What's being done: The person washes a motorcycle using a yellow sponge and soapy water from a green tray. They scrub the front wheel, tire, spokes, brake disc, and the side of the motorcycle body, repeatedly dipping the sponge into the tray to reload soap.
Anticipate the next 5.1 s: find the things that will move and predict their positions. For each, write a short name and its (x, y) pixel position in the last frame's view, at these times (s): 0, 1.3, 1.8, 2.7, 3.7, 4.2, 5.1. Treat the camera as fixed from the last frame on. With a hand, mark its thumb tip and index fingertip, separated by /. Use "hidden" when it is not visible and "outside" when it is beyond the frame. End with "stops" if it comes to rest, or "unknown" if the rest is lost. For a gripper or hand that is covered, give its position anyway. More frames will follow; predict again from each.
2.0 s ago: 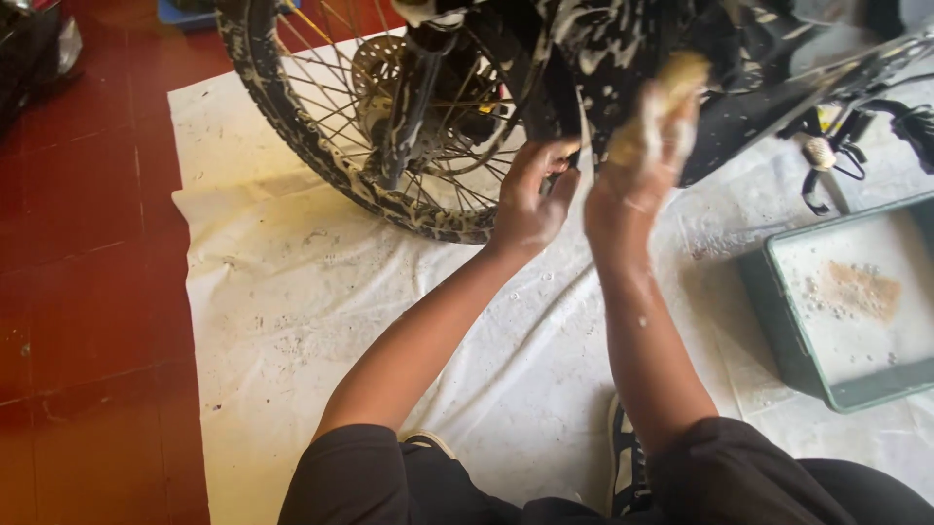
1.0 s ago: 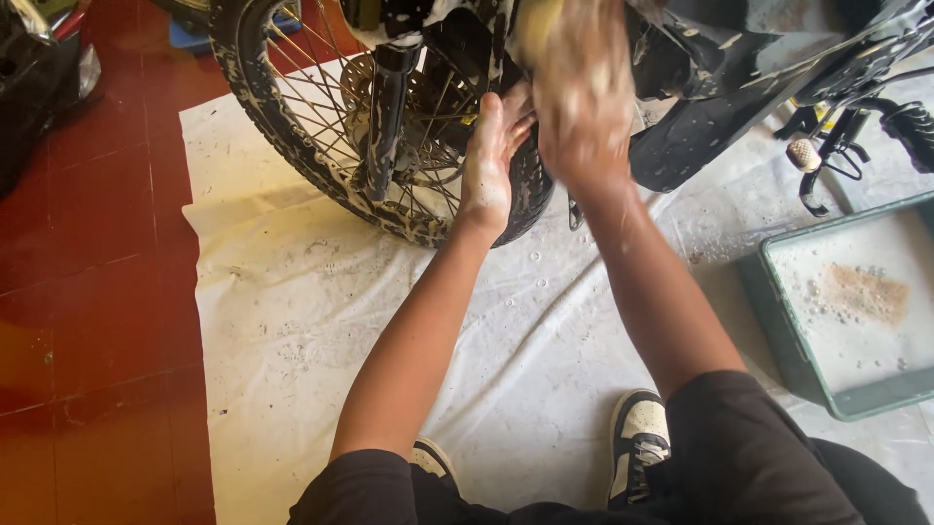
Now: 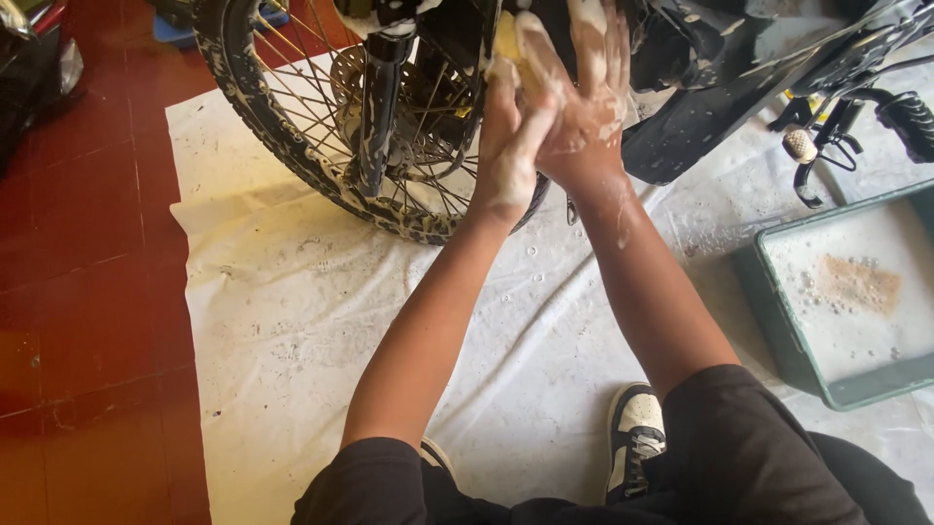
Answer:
yellow sponge: (511, 44) (553, 187) (576, 233) (735, 225) (839, 165) outside (760, 73)
left hand: (534, 94)/(529, 55) (569, 179)/(574, 163) (554, 201)/(576, 201) (687, 250)/(678, 255) (703, 202)/(693, 187) (675, 36)/(650, 7) (658, 85)/(681, 53)
right hand: (507, 68)/(526, 25) (628, 122)/(593, 89) (606, 140)/(616, 114) (746, 233)/(747, 219) (858, 181)/(841, 146) outside (756, 70)/(773, 68)

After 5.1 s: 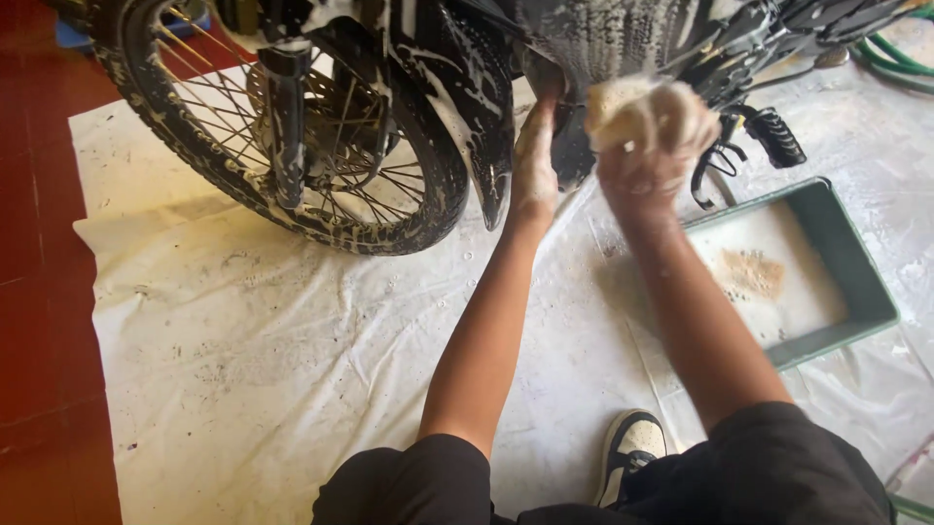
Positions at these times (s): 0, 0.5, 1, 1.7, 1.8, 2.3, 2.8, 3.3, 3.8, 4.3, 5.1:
yellow sponge: (620, 108) (576, 183) (556, 170) (586, 114) (557, 147) (565, 120) (603, 108) (616, 54) (652, 12) outside (592, 55)
left hand: (542, 115)/(561, 89) (536, 182)/(545, 128) (522, 149)/(526, 146) (514, 160)/(511, 123) (517, 170)/(491, 121) (529, 188)/(491, 131) (544, 194)/(533, 152) (522, 163)/(513, 128) (580, 157)/(570, 143) (576, 121)/(562, 75) (559, 183)/(536, 158)
right hand: (618, 105)/(628, 104) (575, 185)/(568, 177) (570, 180)/(563, 174) (577, 141)/(578, 120) (554, 164)/(554, 141) (552, 132)/(557, 116) (579, 137)/(583, 104) (599, 74)/(597, 49) (643, 39)/(670, 9) outside (585, 76)/(591, 58)

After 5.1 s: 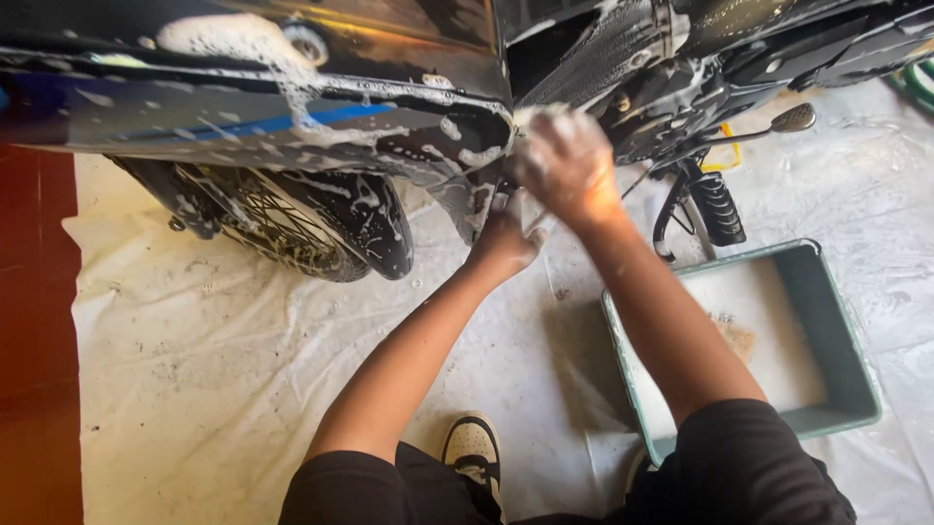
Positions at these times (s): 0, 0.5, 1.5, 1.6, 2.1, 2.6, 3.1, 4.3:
yellow sponge: (537, 122) (588, 113) (550, 153) (529, 173) (561, 228) (652, 318) (643, 333) (764, 283)
green plastic tray: (741, 351) (741, 351) (741, 351) (741, 351) (741, 351) (728, 341) (764, 356) (793, 349)
left hand: (539, 233)/(519, 202) (531, 234)/(518, 196) (524, 250)/(509, 221) (530, 252)/(515, 210) (559, 265)/(554, 251) (598, 321)/(571, 302) (638, 335)/(609, 314) (633, 273)/(645, 256)
right hand: (533, 143)/(532, 128) (561, 139)/(566, 117) (537, 180)/(533, 173) (531, 189)/(529, 179) (564, 249)/(567, 230) (653, 328)/(652, 322) (634, 346)/(642, 331) (760, 306)/(743, 272)

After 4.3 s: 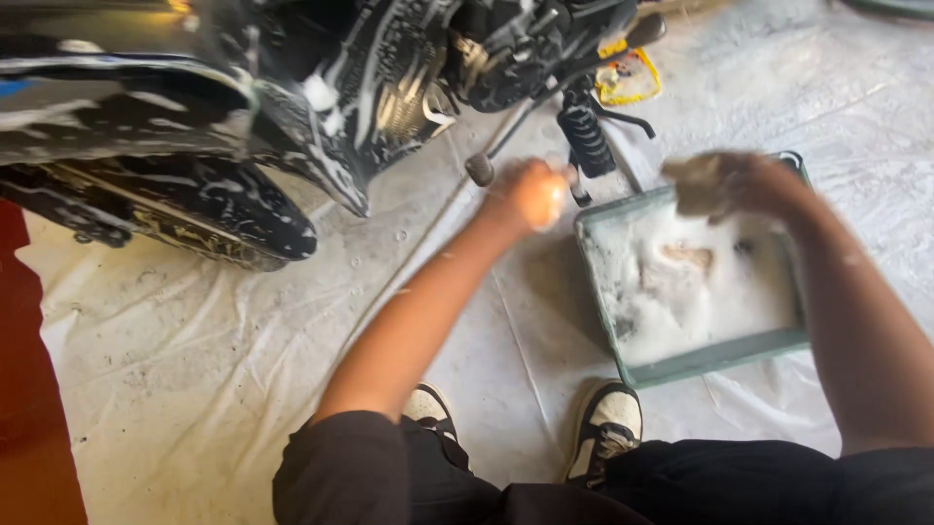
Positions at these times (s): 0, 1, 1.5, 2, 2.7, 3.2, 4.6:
yellow sponge: (696, 184) outside outside outside (495, 9) (525, 22) (563, 48)
left hand: (562, 198)/(570, 177) (543, 125)/(499, 70) (542, 129)/(497, 70) (542, 117)/(501, 65) (539, 139)/(497, 66) (522, 126)/(490, 82) (536, 130)/(517, 109)
right hand: (693, 209)/(676, 177) outside outside outside (503, 16)/outside (530, 13)/(523, 12) (568, 55)/(573, 51)

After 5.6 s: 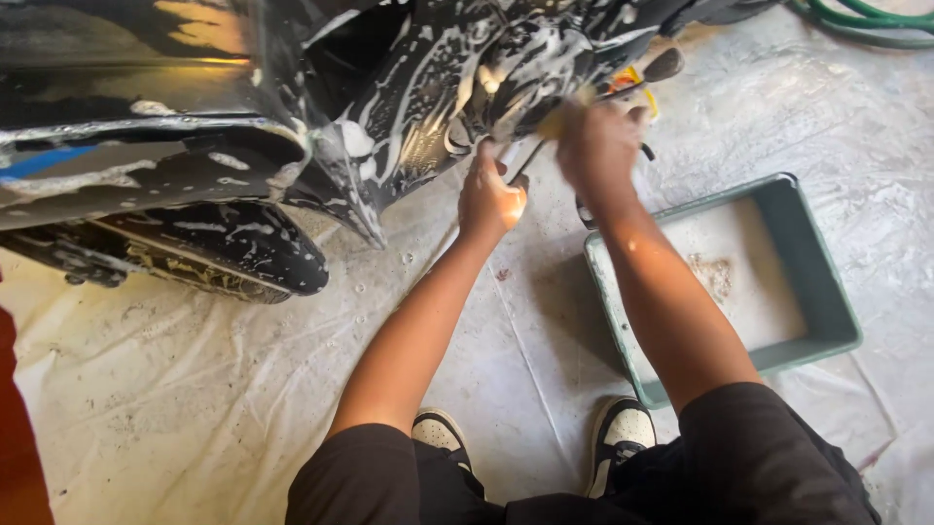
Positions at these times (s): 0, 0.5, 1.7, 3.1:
yellow sponge: (563, 120) (527, 152) (546, 137) (528, 156)
left hand: (523, 185)/(495, 150) (525, 183)/(508, 168) (497, 176)/(497, 169) (488, 156)/(502, 163)
right hand: (575, 122)/(565, 113) (535, 158)/(535, 153) (539, 141)/(542, 134) (520, 156)/(532, 154)

